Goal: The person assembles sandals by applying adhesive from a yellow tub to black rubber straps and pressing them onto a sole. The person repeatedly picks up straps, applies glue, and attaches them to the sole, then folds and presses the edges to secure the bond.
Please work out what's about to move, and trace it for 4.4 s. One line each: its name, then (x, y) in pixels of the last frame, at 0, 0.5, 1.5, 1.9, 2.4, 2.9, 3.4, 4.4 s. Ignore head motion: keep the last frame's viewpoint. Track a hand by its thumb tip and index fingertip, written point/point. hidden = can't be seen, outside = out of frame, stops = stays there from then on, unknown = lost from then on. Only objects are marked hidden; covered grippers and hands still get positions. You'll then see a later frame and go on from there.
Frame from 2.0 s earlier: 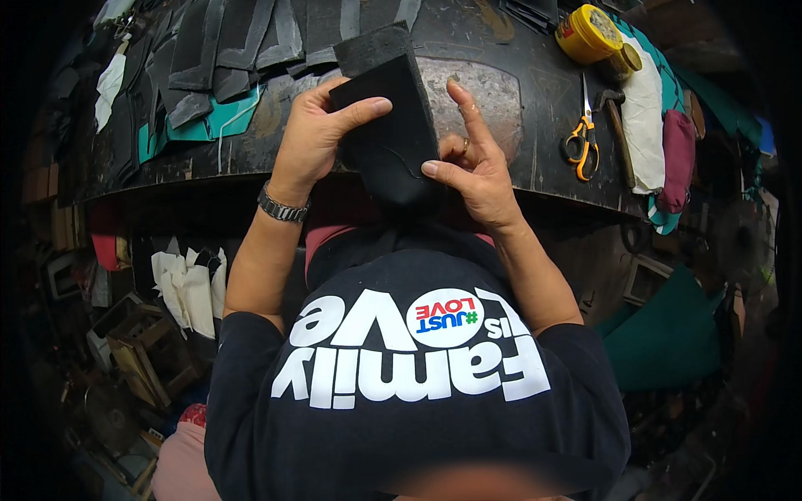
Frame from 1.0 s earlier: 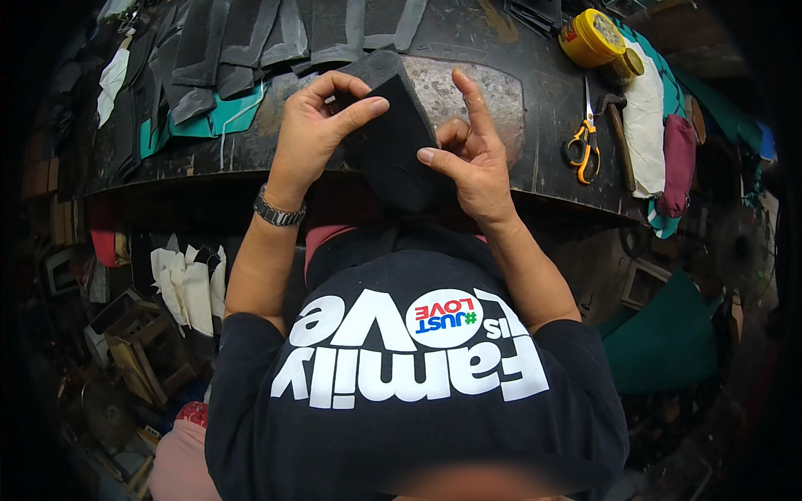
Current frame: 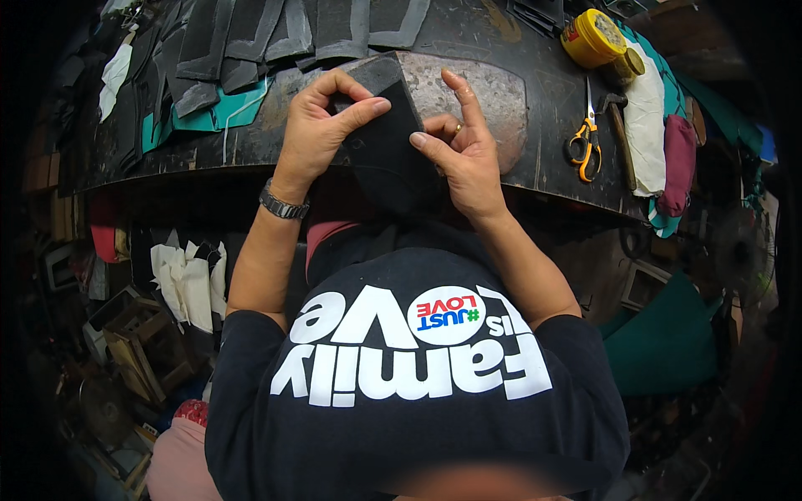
long black strip with green backing: (390, 143) (386, 147) (431, 124) (447, 117) (414, 131) (393, 148) stops
hammer with wooden handle: (619, 132) (619, 132) (619, 132) (616, 123) (467, 142) (493, 163) (525, 127) (502, 142)
left hand: (380, 107)/(369, 101) (375, 111)/(380, 98) (411, 127)/(396, 89) (425, 119)/(413, 96) (400, 104)/(401, 83) (377, 118)/(395, 87) (378, 121)/(390, 114) (384, 133)/(390, 115)
right hand: (413, 144)/(446, 73) (414, 150)/(445, 71) (423, 182)/(434, 113) (611, 140)/(623, 126) (502, 167)/(506, 126) (481, 196)/(485, 155) (515, 152)/(525, 113) (511, 172)/(519, 135)

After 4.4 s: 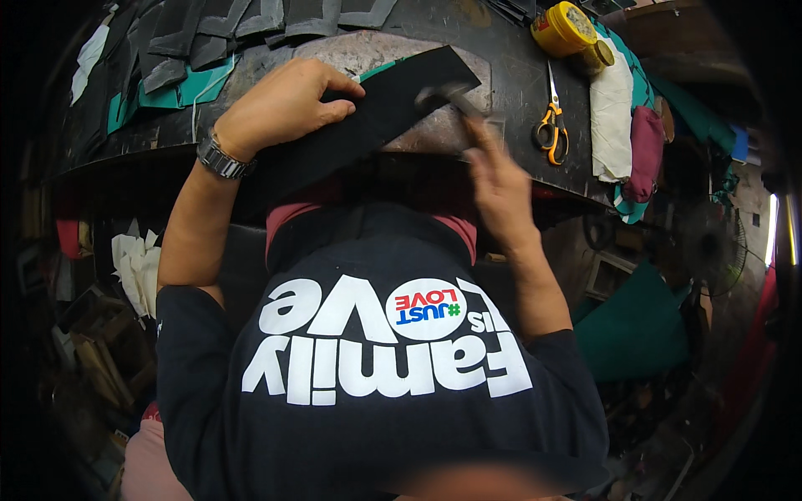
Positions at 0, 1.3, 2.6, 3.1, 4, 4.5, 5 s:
long black strip with green backing: (361, 121) (409, 75) (453, 72) (453, 72) (444, 79) (408, 106) (389, 116)
hammer with wooden handle: (466, 118) (622, 104) (391, 143) (392, 116) (503, 94) (515, 109) (443, 111)
left hand: (347, 108)/(354, 92) (394, 60)/(411, 38) (422, 67)/(454, 50) (419, 61)/(452, 52) (424, 65)/(448, 50) (405, 87)/(418, 27) (381, 97)/(397, 47)
right hand: (475, 149)/(484, 113) (582, 140)/(617, 107) (409, 175)/(407, 132) (405, 142)/(407, 98) (491, 140)/(507, 103) (494, 144)/(512, 103) (450, 141)/(458, 101)

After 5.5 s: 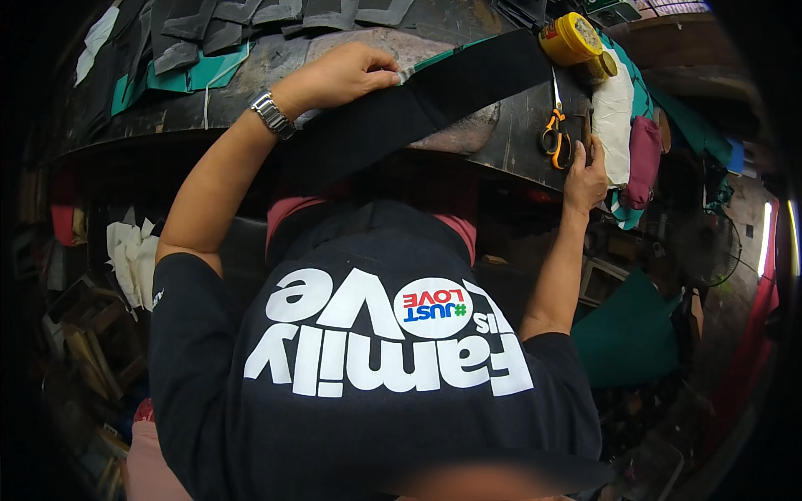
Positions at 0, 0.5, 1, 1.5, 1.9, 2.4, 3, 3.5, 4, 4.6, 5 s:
long black strip with green backing: (411, 106) (405, 114) (411, 119) (411, 118) (415, 114) (422, 108) (437, 99) (432, 93) (432, 95) (428, 92) (415, 86)
hammer with wooden handle: (586, 133) (576, 148) (576, 148) (576, 148) (576, 148) (576, 148) (584, 137) (617, 110) (514, 118) (532, 126) (596, 169)
left hand: (398, 82)/(396, 74) (407, 78)/(398, 70) (411, 83)/(404, 75) (415, 83)/(412, 73) (421, 95)/(425, 62) (426, 88)/(430, 63) (440, 79)/(443, 63) (437, 70)/(436, 58) (438, 71)/(435, 55) (432, 71)/(422, 67) (415, 87)/(422, 108)
right hand: (577, 143)/(590, 133) (436, 102)/(425, 70) (441, 114)/(442, 99) (433, 116)/(441, 101) (432, 111)/(443, 91) (420, 140)/(427, 105) (568, 136)/(586, 117) (579, 148)/(599, 121) (493, 146)/(508, 106) (531, 158)/(546, 130) (588, 174)/(601, 168)

